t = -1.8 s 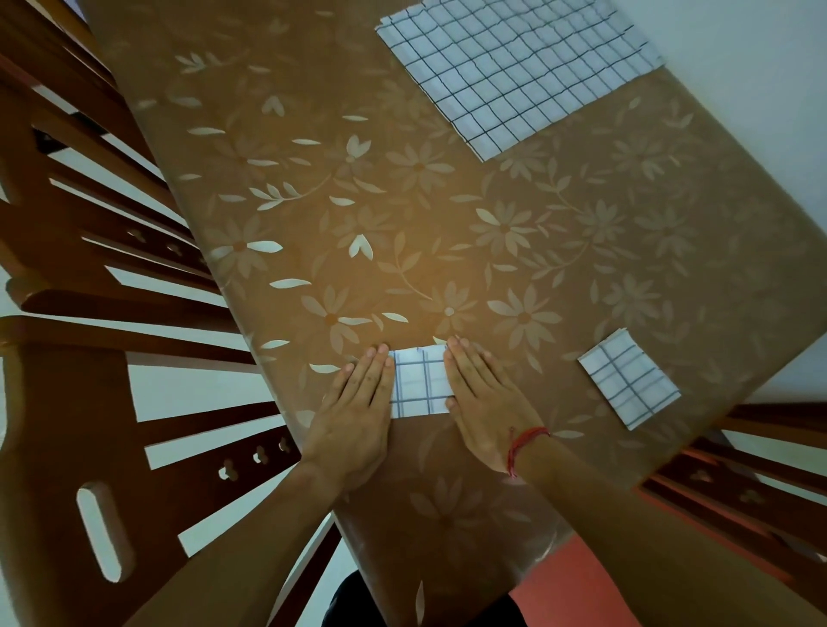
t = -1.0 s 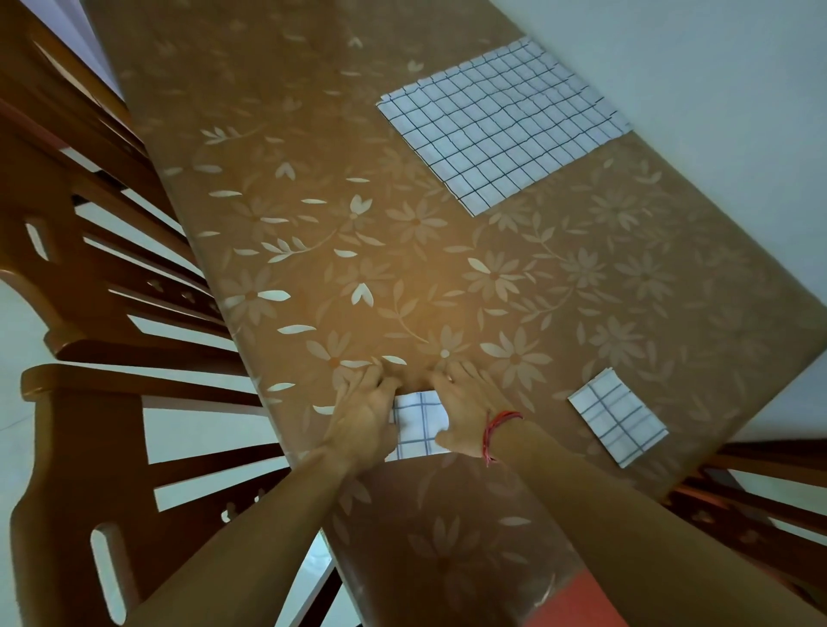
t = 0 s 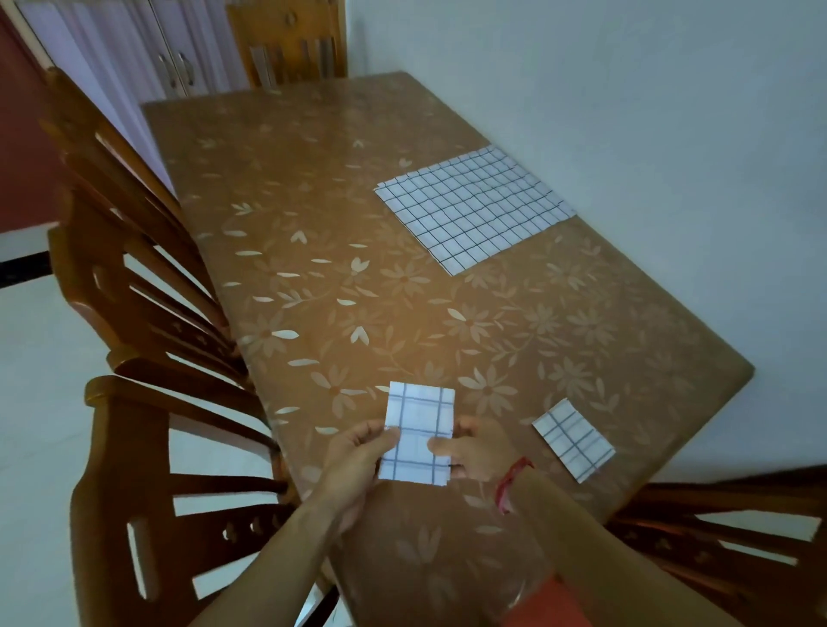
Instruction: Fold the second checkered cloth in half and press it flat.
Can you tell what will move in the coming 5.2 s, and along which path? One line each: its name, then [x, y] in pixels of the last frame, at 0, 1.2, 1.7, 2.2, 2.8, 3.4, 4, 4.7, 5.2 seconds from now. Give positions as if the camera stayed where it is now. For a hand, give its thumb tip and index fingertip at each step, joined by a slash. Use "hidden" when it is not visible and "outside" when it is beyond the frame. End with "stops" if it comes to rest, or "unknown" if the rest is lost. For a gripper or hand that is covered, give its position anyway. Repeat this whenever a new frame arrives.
small folded white checkered cloth: [417, 433] [396, 443] [367, 408] [357, 395] stops
left hand: [400, 432]/[405, 429] [355, 456]/[358, 446] [328, 414]/[324, 407] [316, 399]/[318, 394] [316, 383]/[316, 370] [332, 414]/[325, 383] [330, 418]/[324, 387] [297, 395]/[310, 381] [299, 397]/[310, 384]
right hand: [431, 452]/[426, 437] [428, 424]/[421, 420] [395, 388]/[390, 383] [387, 372]/[377, 368] [373, 367]/[371, 352] [340, 401]/[334, 372] [371, 417]/[382, 379] [376, 352]/[365, 367] [376, 350]/[363, 364]

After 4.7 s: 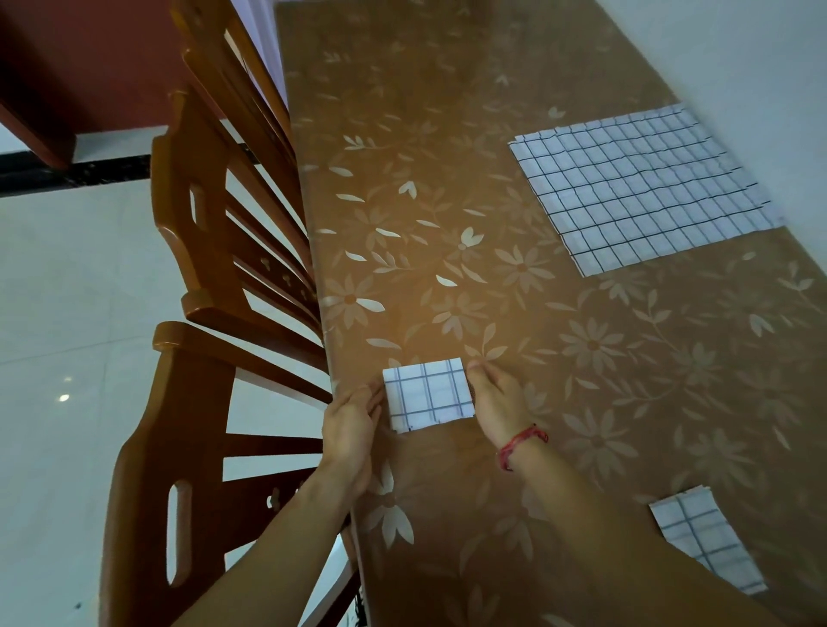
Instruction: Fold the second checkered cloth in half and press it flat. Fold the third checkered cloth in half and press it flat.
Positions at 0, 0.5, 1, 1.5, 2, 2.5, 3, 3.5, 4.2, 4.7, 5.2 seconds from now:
left hand: [369, 390]/[387, 377] [370, 393]/[386, 381] [377, 379]/[387, 368] [384, 449]/[359, 380] [349, 489]/[317, 394] [60, 565]/[23, 458] outside outside outside outside outside
right hand: [472, 362]/[454, 375] [472, 359]/[451, 369] [470, 368]/[471, 347] [493, 427]/[500, 380] [481, 459]/[491, 386] [242, 479]/[265, 364] outside outside outside outside outside

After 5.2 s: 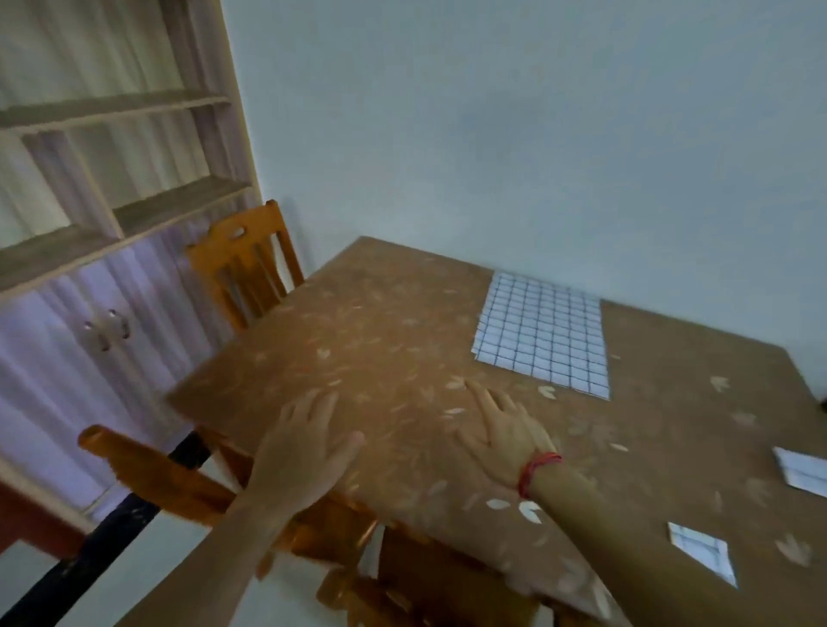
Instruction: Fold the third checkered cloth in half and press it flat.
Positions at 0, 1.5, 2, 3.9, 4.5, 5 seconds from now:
white checkered cloth: [543, 331] [543, 331] [543, 331] [507, 446] [505, 431] [501, 437]
left hand: [361, 426]/[336, 387] [517, 372]/[508, 360] [513, 380]/[505, 356] [440, 463]/[446, 463] [449, 382]/[450, 387] [467, 435]/[473, 424]
right hand: [455, 422]/[465, 374] [563, 389]/[576, 376] [558, 388]/[569, 376] [588, 523]/[595, 517] [585, 443]/[591, 445] [582, 418]/[582, 418]

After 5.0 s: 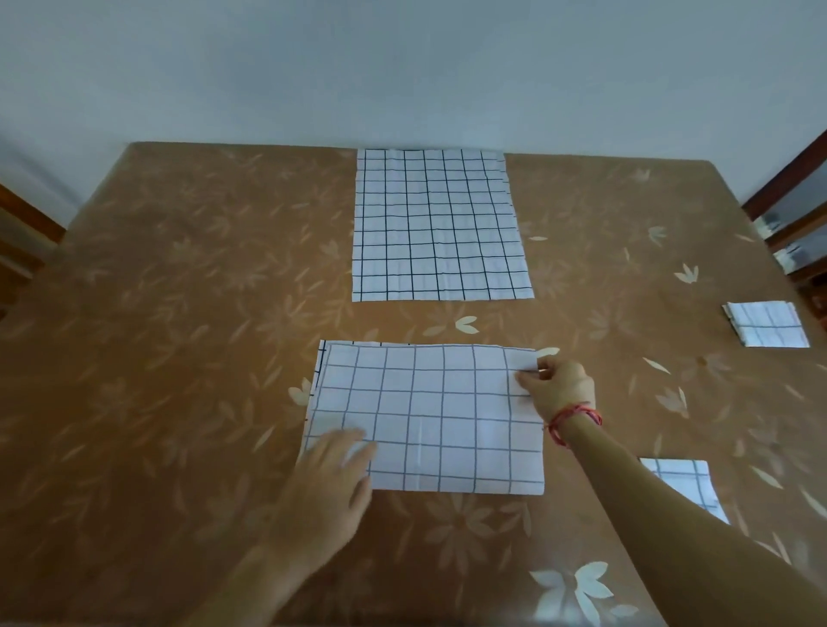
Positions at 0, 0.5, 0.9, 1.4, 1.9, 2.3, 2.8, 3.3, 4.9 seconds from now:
white checkered cloth: [424, 416] [415, 417] [416, 420] [417, 424] [419, 429] [418, 427] [421, 420] [419, 417] [430, 505]
left hand: [368, 478]/[374, 449] [413, 532]/[411, 484] [394, 527]/[387, 481] [350, 531]/[331, 493] [335, 528]/[314, 480] [359, 505]/[347, 463] [421, 457]/[424, 409] [426, 454]/[425, 407] [339, 557]/[386, 502]
right hand: [523, 371]/[522, 370] [479, 429]/[492, 388] [396, 535]/[402, 491] [424, 550]/[452, 497] [496, 537]/[524, 477] [503, 504]/[513, 467] [520, 414]/[533, 429] [515, 394]/[517, 415] unknown

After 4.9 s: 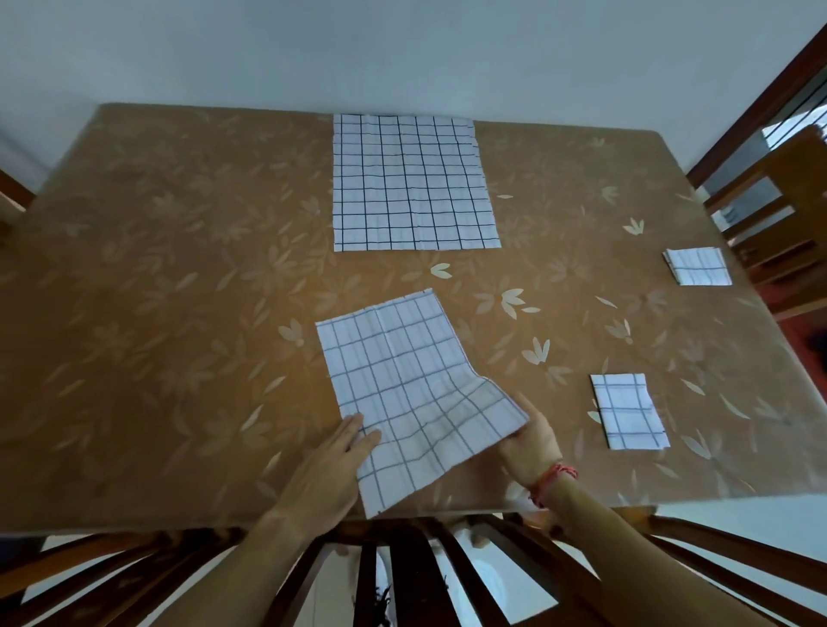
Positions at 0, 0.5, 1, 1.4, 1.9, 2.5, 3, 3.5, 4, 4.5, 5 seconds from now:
white checkered cloth: [411, 398] [406, 428] [402, 385] [401, 380] stops

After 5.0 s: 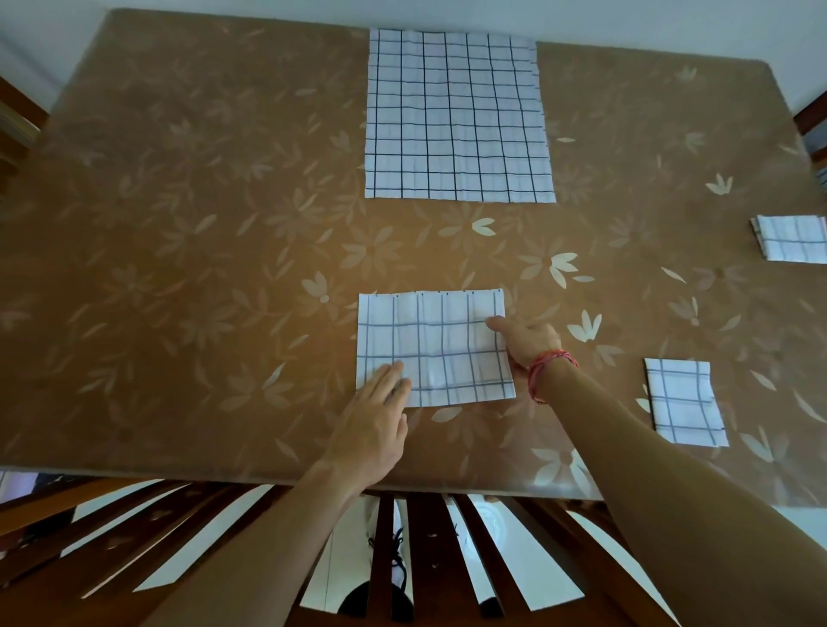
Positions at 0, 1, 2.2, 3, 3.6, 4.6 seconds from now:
white checkered cloth: [434, 346] [458, 344] [439, 396] [439, 363] stops
left hand: [402, 406]/[409, 371] [431, 412]/[428, 365] [373, 433]/[387, 414] [384, 383]/[372, 361] [385, 375]/[382, 339] [385, 379]/[379, 339]
right hand: [490, 317]/[497, 329] [494, 387]/[495, 386] [496, 415]/[499, 422] [489, 370]/[497, 365] [398, 376]/[398, 335] [484, 385]/[490, 337]

